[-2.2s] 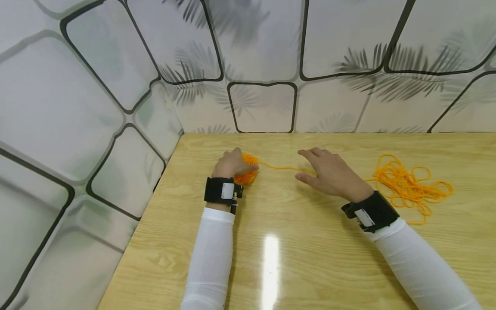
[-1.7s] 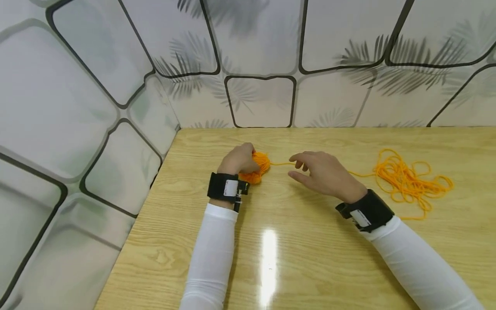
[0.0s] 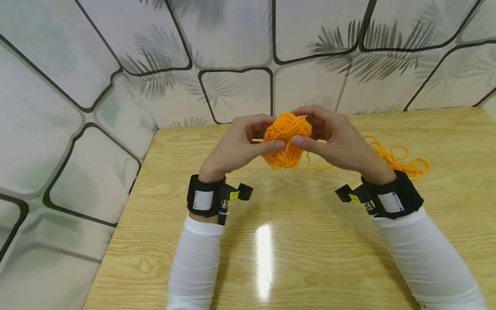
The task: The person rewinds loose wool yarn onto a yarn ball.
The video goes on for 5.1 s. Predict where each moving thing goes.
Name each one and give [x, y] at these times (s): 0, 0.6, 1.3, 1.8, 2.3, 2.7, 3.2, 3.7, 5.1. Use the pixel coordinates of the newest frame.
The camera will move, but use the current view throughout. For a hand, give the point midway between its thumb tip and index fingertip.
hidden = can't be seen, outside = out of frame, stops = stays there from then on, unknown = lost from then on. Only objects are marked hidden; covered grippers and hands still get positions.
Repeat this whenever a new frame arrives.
orange yarn ball: [286, 140] [266, 135] [254, 131] [245, 110] [249, 115] [254, 121] [254, 126] [261, 129] [256, 124]
loose orange yarn: [394, 161] [365, 165] [367, 164] [368, 166] [367, 168] [369, 165] [371, 164] [370, 163] [363, 165]
left hand: [286, 135] [268, 129] [255, 125] [242, 110] [249, 108] [254, 116] [255, 118] [257, 121] [253, 114]
right hand: [294, 129] [313, 128] [327, 122] [338, 132] [346, 137] [350, 124] [358, 103] [356, 100] [319, 131]

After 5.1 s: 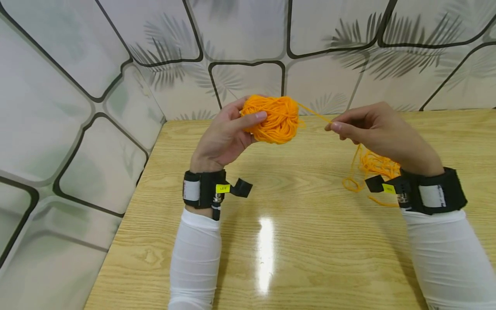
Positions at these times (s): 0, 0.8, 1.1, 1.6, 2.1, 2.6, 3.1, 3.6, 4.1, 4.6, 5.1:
orange yarn ball: [271, 119] [269, 110] [268, 113] [260, 105] [256, 107] [255, 112] [270, 115] [282, 115] [288, 111] [278, 115] [282, 116]
loose orange yarn: [380, 165] [376, 169] [377, 169] [375, 170] [371, 172] [369, 172] [371, 172] [418, 167] [406, 165] [418, 167] [415, 167]
left hand: [267, 109] [262, 103] [268, 106] [261, 98] [256, 95] [256, 99] [262, 108] [282, 110] [283, 110] [282, 111] [284, 107]
right hand: [334, 129] [323, 134] [325, 133] [321, 136] [311, 145] [310, 145] [312, 139] [308, 138] [303, 147] [310, 141] [309, 141]

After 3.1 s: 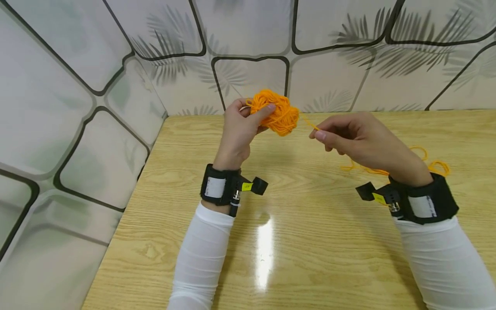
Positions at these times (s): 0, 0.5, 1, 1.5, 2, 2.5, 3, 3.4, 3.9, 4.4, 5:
orange yarn ball: [274, 112] [286, 112] [292, 108] [282, 112] [287, 113] [295, 114] [290, 109] [296, 124] [308, 146] [305, 148] [300, 155]
loose orange yarn: [377, 172] [427, 167] [415, 165] [426, 167] [423, 167] [413, 165] [407, 165] [429, 167] [391, 175] [394, 177] [399, 166]
left hand: [266, 104] [286, 107] [287, 107] [287, 108] [289, 103] [293, 106] [288, 102] [298, 116] [309, 139] [309, 141] [304, 144]
right hand: [317, 138] [313, 136] [307, 146] [315, 139] [314, 139] [306, 144] [296, 153] [312, 152] [333, 144] [339, 150] [357, 134]

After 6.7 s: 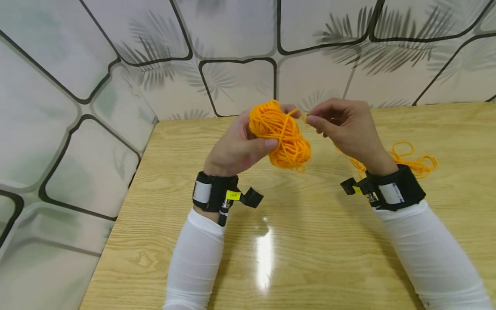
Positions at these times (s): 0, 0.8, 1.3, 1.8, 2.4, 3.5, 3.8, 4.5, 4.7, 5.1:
orange yarn ball: [280, 135] [294, 159] [300, 189] [291, 123] [264, 109] [298, 173] [300, 160] [282, 112] [275, 105] [271, 110]
loose orange yarn: [403, 164] [372, 161] [370, 159] [403, 164] [410, 164] [373, 170] [373, 169] [405, 163] [404, 163] [409, 165]
left hand: [284, 127] [296, 154] [310, 174] [289, 110] [267, 104] [307, 174] [305, 155] [276, 103] [269, 101] [268, 107]
right hand: [310, 119] [355, 85] [339, 93] [307, 126] [302, 149] [318, 134] [310, 133] [296, 145] stops

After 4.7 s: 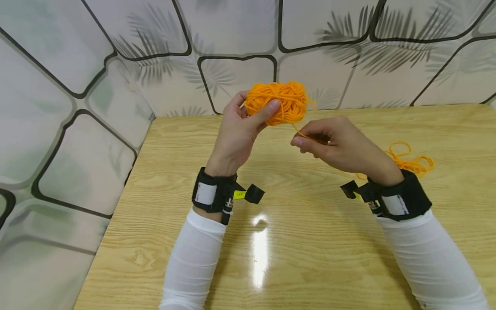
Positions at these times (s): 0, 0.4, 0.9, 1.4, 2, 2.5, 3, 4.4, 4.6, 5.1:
orange yarn ball: [277, 103] [272, 108] [300, 140] [303, 141] [284, 107] [275, 107] [269, 105] [284, 113] [278, 110] [276, 110]
loose orange yarn: [405, 163] [410, 165] [371, 167] [371, 166] [403, 162] [400, 161] [404, 162] [409, 162] [410, 163] [405, 160]
left hand: [270, 99] [269, 105] [302, 136] [304, 131] [276, 102] [266, 106] [263, 105] [282, 104] [274, 103] [273, 108]
right hand: [297, 145] [301, 145] [322, 127] [325, 121] [301, 129] [295, 139] [299, 141] [304, 137] [303, 138] [305, 132]

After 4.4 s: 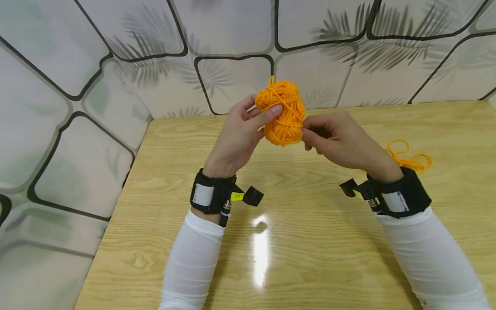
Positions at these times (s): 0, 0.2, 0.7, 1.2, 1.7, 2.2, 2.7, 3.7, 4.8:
orange yarn ball: [281, 113] [274, 110] [273, 110] [273, 110] [270, 107] [269, 102] [284, 133] [288, 141] [290, 148]
loose orange yarn: [406, 161] [406, 162] [402, 160] [392, 155] [385, 159] [377, 158] [386, 156] [368, 176] hidden
left hand: [278, 103] [270, 103] [269, 108] [271, 108] [267, 105] [264, 97] [282, 122] [289, 127] [297, 141]
right hand: [301, 137] [300, 138] [302, 132] [294, 138] [289, 147] [284, 151] [296, 147] [304, 148] unknown

